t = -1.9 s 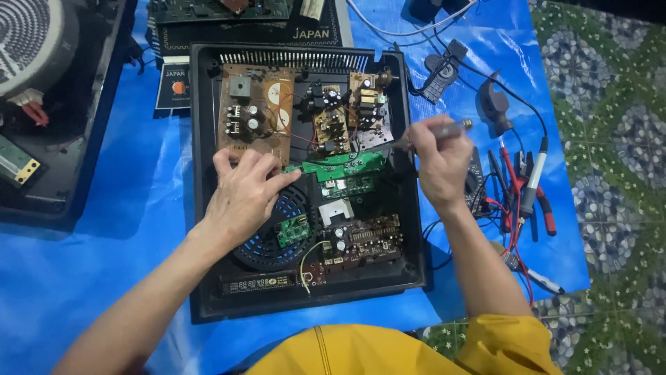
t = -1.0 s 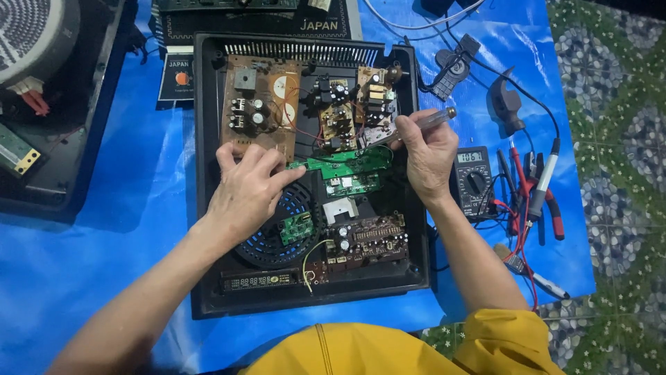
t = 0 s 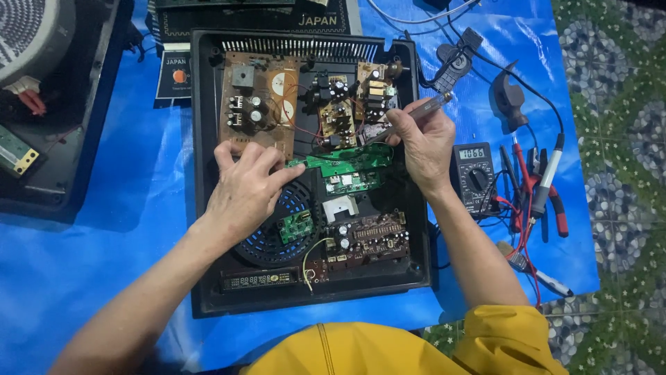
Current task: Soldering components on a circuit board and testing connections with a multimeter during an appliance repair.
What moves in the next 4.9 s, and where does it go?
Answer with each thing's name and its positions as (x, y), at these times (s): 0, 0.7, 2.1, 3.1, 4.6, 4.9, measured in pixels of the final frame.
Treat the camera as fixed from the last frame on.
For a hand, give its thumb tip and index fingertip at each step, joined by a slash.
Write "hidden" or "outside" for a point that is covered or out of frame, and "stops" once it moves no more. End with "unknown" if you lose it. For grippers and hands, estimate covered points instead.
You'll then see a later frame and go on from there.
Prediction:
clear-handled tester screwdriver with brass cap: (409, 119) (414, 129) (419, 131) (415, 141) stops
right hand: (389, 109)/(398, 118) (404, 113)/(398, 126) (411, 114)/(402, 127) (402, 131)/(404, 137) stops

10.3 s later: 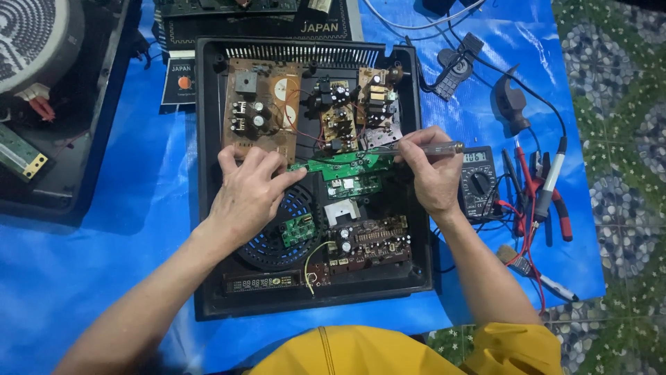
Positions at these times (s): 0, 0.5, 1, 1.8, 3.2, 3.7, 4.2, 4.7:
clear-handled tester screwdriver with brass cap: (416, 150) (416, 154) (415, 160) (394, 182) (392, 186) (416, 158) (414, 150) (414, 147)
right hand: (400, 138)/(400, 145) (400, 142)/(399, 149) (393, 149)/(395, 155) (373, 175)/(377, 180) (373, 177)/(376, 182) (403, 147)/(398, 154) (399, 139)/(398, 144) (397, 138)/(400, 142)

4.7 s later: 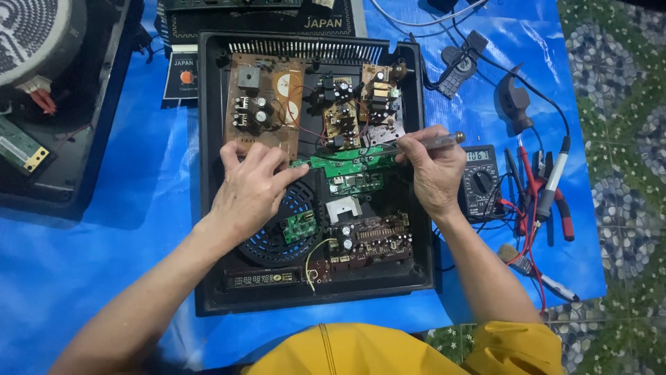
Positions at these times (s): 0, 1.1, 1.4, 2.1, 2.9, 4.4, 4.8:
clear-handled tester screwdriver with brass cap: (417, 145) (416, 129) (416, 125) (411, 121) (410, 121) (417, 123) (419, 128)
right hand: (400, 135)/(404, 139) (402, 115)/(403, 126) (400, 111)/(402, 123) (397, 104)/(399, 117) (395, 106)/(397, 121) (407, 101)/(402, 119) (407, 112)/(403, 127)

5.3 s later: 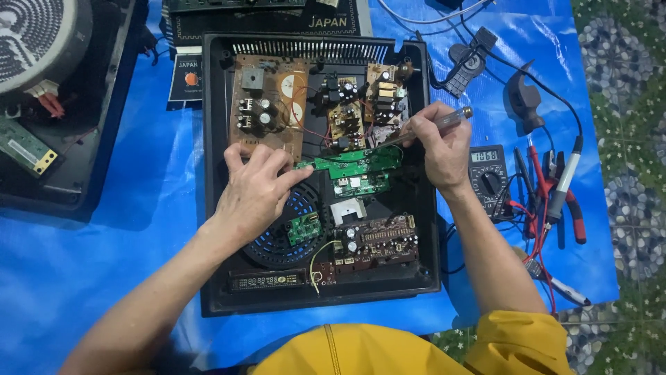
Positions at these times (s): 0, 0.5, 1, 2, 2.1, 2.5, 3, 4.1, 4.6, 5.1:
clear-handled tester screwdriver with brass cap: (425, 129) (424, 129) (422, 128) (424, 185) (426, 190) (414, 199) (412, 196) (415, 195) stops
left hand: (286, 188)/(303, 176) (286, 187)/(304, 175) (286, 186)/(304, 175) (286, 179)/(300, 169) (286, 181)/(301, 171) (288, 182)/(303, 175) (307, 188)/(316, 180) (349, 205)/(349, 177) stops
right hand: (414, 115)/(407, 128) (413, 113)/(407, 129) (410, 112)/(407, 125) (401, 179)/(404, 172) (399, 183)/(403, 176) (395, 194)/(395, 186) (393, 193)/(394, 184) (397, 191)/(398, 182) stops

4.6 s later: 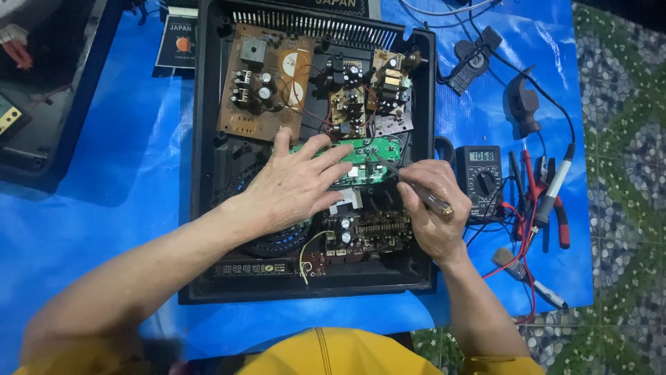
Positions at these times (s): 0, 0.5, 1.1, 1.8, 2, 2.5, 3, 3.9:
clear-handled tester screwdriver with brass cap: (416, 186) (416, 184) (419, 182) (420, 181) (424, 182) (415, 193) (412, 207) (542, 170)
right hand: (401, 181)/(400, 174) (400, 180)/(401, 173) (403, 176)/(407, 170) (403, 173)/(408, 170) (407, 172)/(411, 171) (392, 185)/(396, 178) (391, 193)/(384, 190) (538, 162)/(530, 156)

